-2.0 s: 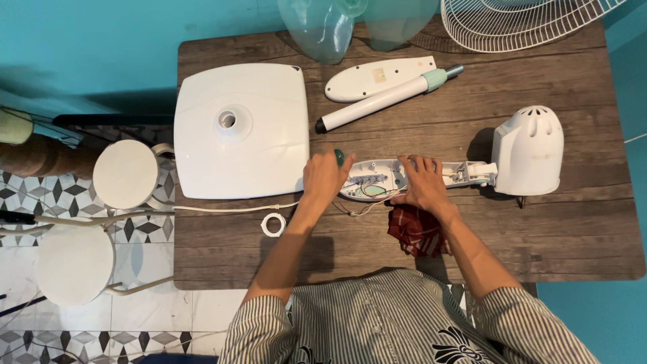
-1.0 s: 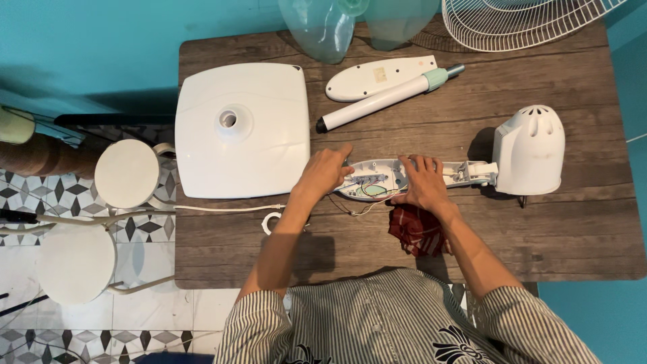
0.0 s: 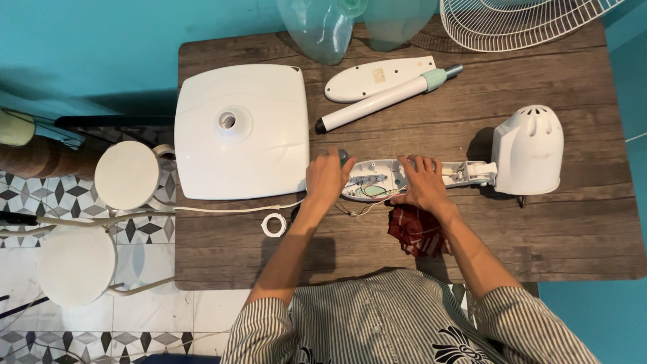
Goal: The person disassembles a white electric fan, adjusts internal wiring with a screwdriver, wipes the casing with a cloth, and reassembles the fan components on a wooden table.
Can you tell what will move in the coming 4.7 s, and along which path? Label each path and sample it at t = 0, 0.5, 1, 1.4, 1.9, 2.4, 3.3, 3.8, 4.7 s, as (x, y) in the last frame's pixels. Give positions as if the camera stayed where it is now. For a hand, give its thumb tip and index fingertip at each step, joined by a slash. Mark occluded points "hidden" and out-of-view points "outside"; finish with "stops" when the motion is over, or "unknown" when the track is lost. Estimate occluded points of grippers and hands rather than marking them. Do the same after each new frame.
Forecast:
green-handled screwdriver: (343, 158) (343, 160) (341, 164) (339, 168) (338, 164) (350, 153) (355, 230) (357, 231) (363, 230)
left hand: (355, 160)/(337, 158) (354, 165)/(342, 151) (345, 170)/(341, 157) (331, 171)/(341, 160) (344, 167)/(334, 153) (354, 153)/(341, 141) (340, 219)/(333, 212) (342, 216)/(329, 212) (345, 200)/(336, 173)
right hand: (392, 205)/(401, 156) (391, 206)/(401, 157) (391, 206)/(401, 157) (391, 204)/(400, 155) (403, 202)/(406, 156) (404, 194)/(408, 158) (405, 190)/(418, 156) (405, 190)/(416, 156) (423, 184)/(436, 154)

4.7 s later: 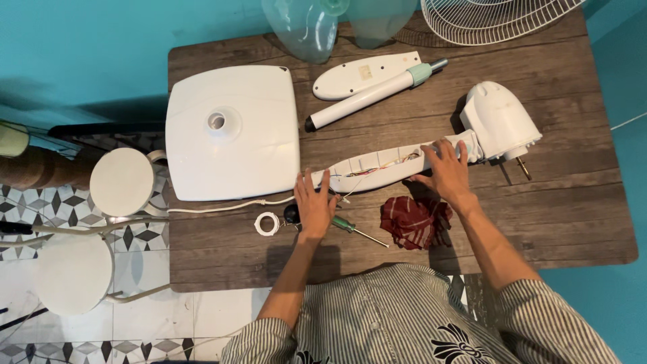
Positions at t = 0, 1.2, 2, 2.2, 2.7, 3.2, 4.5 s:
white power cord: (262, 201) (262, 201) (262, 198) (261, 201) (257, 208) (264, 213) (279, 200)
left hand: (337, 197)/(327, 171) (333, 189)/(323, 164) (280, 210)/(277, 193) (275, 207)/(277, 199) (288, 208)/(290, 201) (322, 198)/(321, 193) (350, 188)/(346, 177)
right hand: (413, 178)/(424, 147) (399, 190)/(404, 152) (369, 196)/(366, 162) (371, 191)/(368, 164) (381, 175)/(374, 164) (399, 154)/(398, 142) (413, 179)/(419, 161)

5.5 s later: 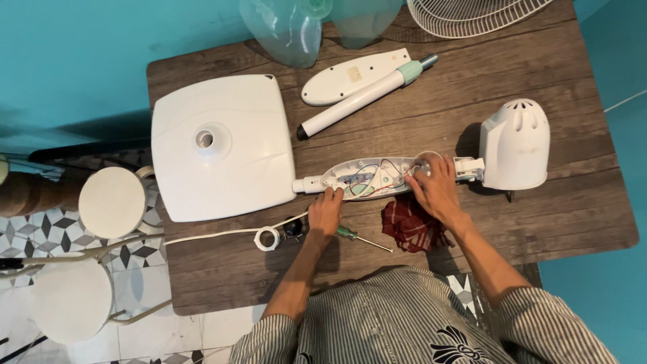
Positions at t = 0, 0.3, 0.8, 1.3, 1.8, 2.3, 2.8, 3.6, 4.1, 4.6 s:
left hand: (337, 207)/(339, 194) (339, 202)/(338, 194) (337, 204)/(338, 195) (340, 203)/(339, 195) (340, 202)/(338, 192) (343, 200)/(338, 192) (341, 202)/(338, 193) (344, 202)/(339, 193) (346, 200)/(339, 183) (342, 191)/(331, 176)
right hand: (407, 180)/(415, 177) (405, 181)/(407, 167) (411, 180)/(408, 163) (387, 189)/(380, 170) (368, 199)/(363, 188) (380, 197)/(377, 191) (385, 188)/(379, 186) (358, 208)/(355, 192) (352, 186)/(353, 184) (346, 176)/(345, 173)

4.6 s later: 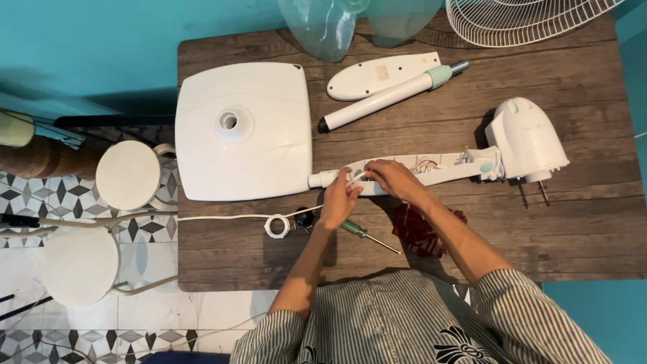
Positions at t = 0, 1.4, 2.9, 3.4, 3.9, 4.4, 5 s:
left hand: (360, 188)/(350, 171) (353, 184)/(350, 184) (350, 181)/(347, 182) (348, 183)/(344, 187) (348, 181)/(345, 187) (347, 188)/(343, 192) (349, 189)/(344, 192)
right hand: (367, 173)/(366, 170) (371, 178)/(360, 174) (365, 190)/(358, 164) (401, 198)/(396, 152) (401, 198)/(401, 151) (393, 199)/(401, 151) (393, 198)/(403, 151)

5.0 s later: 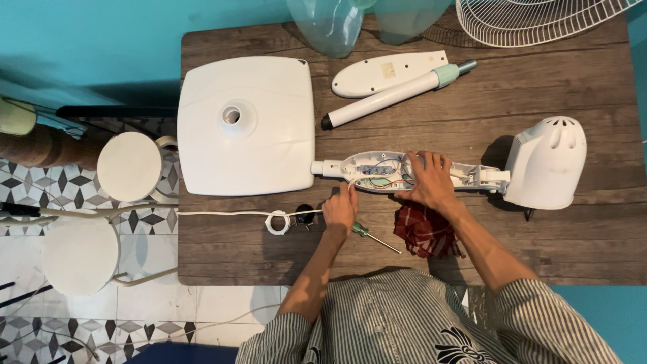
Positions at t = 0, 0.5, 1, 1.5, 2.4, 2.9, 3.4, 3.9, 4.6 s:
left hand: (353, 188)/(348, 191) (355, 189)/(351, 193) (356, 190)/(351, 194) (351, 189)/(347, 194) (386, 199)/(400, 156) (388, 198)/(398, 166) (388, 198)/(395, 165) (389, 197)/(392, 170) (389, 198)/(391, 173)
right hand: (397, 198)/(410, 151) (396, 200)/(410, 152) (396, 197)/(410, 152) (395, 198)/(410, 152) (395, 195)/(409, 158) (411, 195)/(430, 170) (423, 186)/(429, 173) (420, 183)/(430, 172) (413, 199)/(416, 185)

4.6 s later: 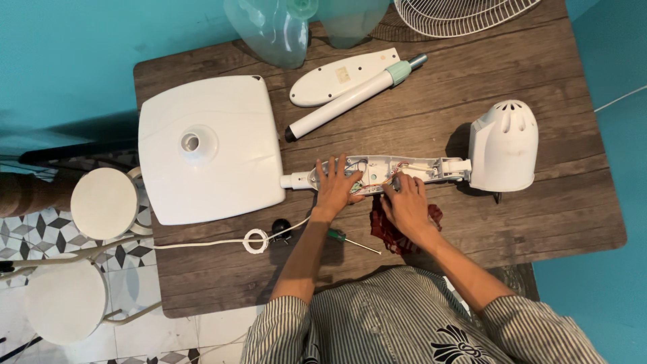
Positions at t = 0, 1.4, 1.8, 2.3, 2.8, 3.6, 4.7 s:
white fan neck housing with motor head: (419, 172) (419, 173) (419, 173) (418, 171) (419, 166) (416, 162) (422, 154)
left hand: (362, 200)/(360, 175) (362, 202)/(359, 177) (361, 202)/(359, 180) (360, 202)/(357, 182) (358, 198)/(355, 181) (357, 188)/(352, 174) (334, 115)/(331, 91)
right hand: (383, 199)/(384, 184) (405, 200)/(417, 159) (427, 190)/(427, 158) (435, 186)/(425, 154) (435, 183)/(423, 150) (433, 177)/(420, 145) (392, 174)/(401, 147)

